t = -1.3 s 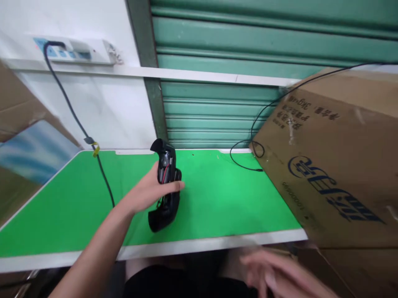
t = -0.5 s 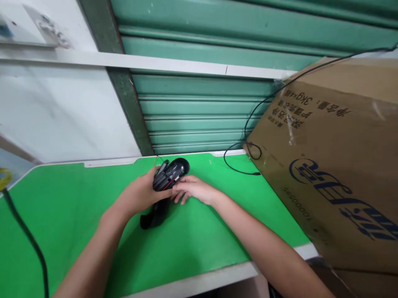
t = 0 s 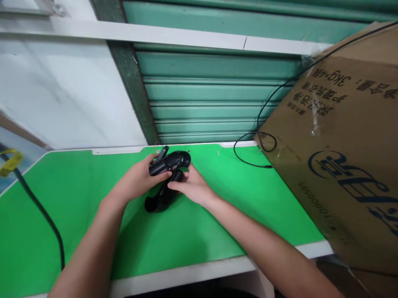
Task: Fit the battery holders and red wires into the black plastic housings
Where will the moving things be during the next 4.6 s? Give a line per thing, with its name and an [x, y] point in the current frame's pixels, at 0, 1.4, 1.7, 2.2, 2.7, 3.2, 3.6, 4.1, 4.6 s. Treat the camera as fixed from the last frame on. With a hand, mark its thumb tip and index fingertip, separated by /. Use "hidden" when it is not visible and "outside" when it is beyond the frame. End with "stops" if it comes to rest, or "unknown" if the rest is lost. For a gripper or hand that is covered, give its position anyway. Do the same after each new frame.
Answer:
black plastic housing with battery holder and red wire: [167, 190] [189, 186] [192, 187] [191, 199] [193, 205] [191, 199] [191, 194] [184, 185] [184, 186]
black plastic housing with battery holder and red wire: [170, 163] [160, 171] stops
right hand: [167, 185]/[173, 166] [195, 161]/[189, 155] [195, 165]/[191, 158] [192, 175]/[183, 167] [196, 169]/[184, 179] [194, 166]/[196, 167] [191, 170]/[190, 171] [189, 178]/[181, 180] [190, 179]/[180, 168]

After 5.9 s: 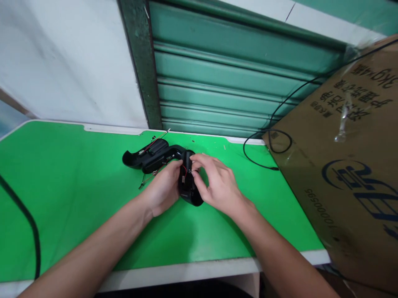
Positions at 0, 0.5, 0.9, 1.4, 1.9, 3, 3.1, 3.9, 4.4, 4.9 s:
black plastic housing with battery holder and red wire: [188, 179] [188, 178] [188, 174] [192, 174] [189, 178] [197, 175] [195, 175] stops
left hand: [185, 160]/[203, 161] [184, 161]/[201, 162] [187, 163]/[190, 164] [193, 170]/[191, 152] [191, 174]/[194, 155] [199, 168]/[197, 142] [199, 170]/[197, 142] [197, 175]/[197, 143] [197, 175]/[198, 144] [193, 169]/[196, 145]
right hand: [197, 170]/[187, 159] [196, 172]/[185, 164] [196, 171]/[185, 168] [207, 165]/[209, 142] [197, 171]/[194, 158] [199, 173]/[195, 139] [198, 174]/[194, 139] [195, 173]/[194, 140] [194, 173]/[194, 143] [195, 172]/[195, 143]

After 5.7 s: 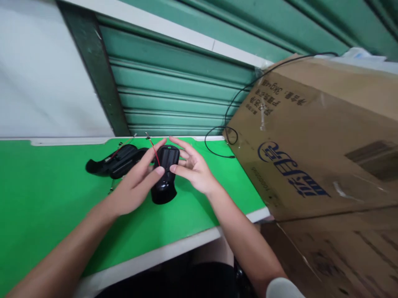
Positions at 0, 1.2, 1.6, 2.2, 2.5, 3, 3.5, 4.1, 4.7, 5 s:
black plastic housing with battery holder and red wire: [127, 165] [132, 160] [142, 141] [154, 137] [157, 156] [158, 170] [157, 162] [153, 160] [168, 170] [164, 164]
left hand: [164, 168]/[165, 141] [133, 164]/[129, 162] [142, 143]/[139, 145] [165, 148]/[160, 146] [127, 140]/[166, 155] [163, 169]/[170, 157] [166, 159]/[165, 153] [160, 155]/[158, 152] [174, 175]/[176, 157] [167, 170]/[166, 149]

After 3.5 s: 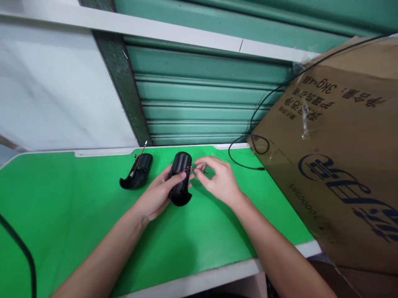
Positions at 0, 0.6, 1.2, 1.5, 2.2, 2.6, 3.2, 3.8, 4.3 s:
black plastic housing with battery holder and red wire: [180, 178] [176, 176] [191, 187] [187, 180] [185, 182] [186, 182] [185, 180] [186, 180] [188, 180]
left hand: [188, 174]/[188, 166] [183, 169]/[180, 165] [198, 192]/[199, 170] [190, 186]/[188, 161] [190, 188]/[189, 160] [190, 189]/[191, 160] [190, 189]/[186, 159] [189, 189]/[190, 163] [185, 182]/[188, 162]
right hand: [197, 169]/[192, 167] [193, 182]/[187, 184] [190, 168]/[193, 169] [192, 172]/[183, 173] [191, 180]/[180, 163] [192, 178]/[181, 164] [190, 178]/[180, 176] [187, 183]/[182, 189] [195, 174]/[194, 150]

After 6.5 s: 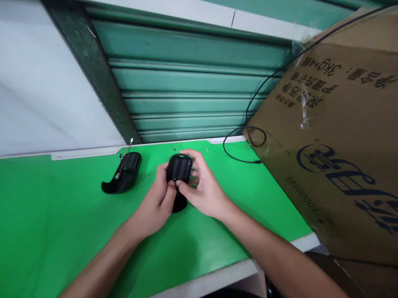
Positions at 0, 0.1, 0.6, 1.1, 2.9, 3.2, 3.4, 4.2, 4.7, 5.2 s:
black plastic housing with battery holder and red wire: [124, 174] [124, 174] [124, 174] [124, 174] [137, 158] [162, 168] [160, 175] [158, 173] [176, 186] [177, 184]
left hand: [177, 180]/[180, 165] [177, 181]/[180, 166] [176, 179]/[181, 162] [183, 179]/[184, 160] [135, 157]/[139, 154] [164, 173]/[166, 159] [164, 180]/[166, 166] [163, 172]/[161, 170] [184, 187]/[181, 178] [177, 185]/[183, 173]
right hand: [178, 183]/[179, 155] [178, 183]/[179, 155] [180, 178]/[175, 153] [179, 175]/[178, 150] unknown

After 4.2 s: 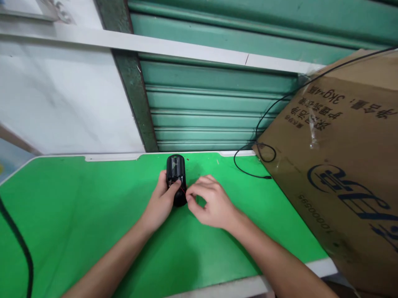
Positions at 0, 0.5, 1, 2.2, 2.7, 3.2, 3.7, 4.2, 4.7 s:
black plastic housing with battery holder and red wire: [177, 180] [193, 192] [194, 190] [186, 189] [185, 188] [185, 188] [185, 186] [184, 183] [186, 188]
left hand: [180, 179]/[177, 177] [199, 194]/[195, 186] [193, 192]/[197, 181] [186, 186]/[191, 173] [186, 186]/[190, 174] [187, 187]/[191, 173] [187, 186]/[191, 174] [186, 189]/[187, 169] [183, 189]/[188, 176]
right hand: [189, 194]/[188, 199] [192, 176]/[194, 174] [196, 175]/[194, 175] [192, 185]/[186, 173] [192, 185]/[185, 178] [193, 184]/[187, 177] [190, 184]/[183, 181] [190, 185]/[183, 187] [192, 181]/[193, 173]

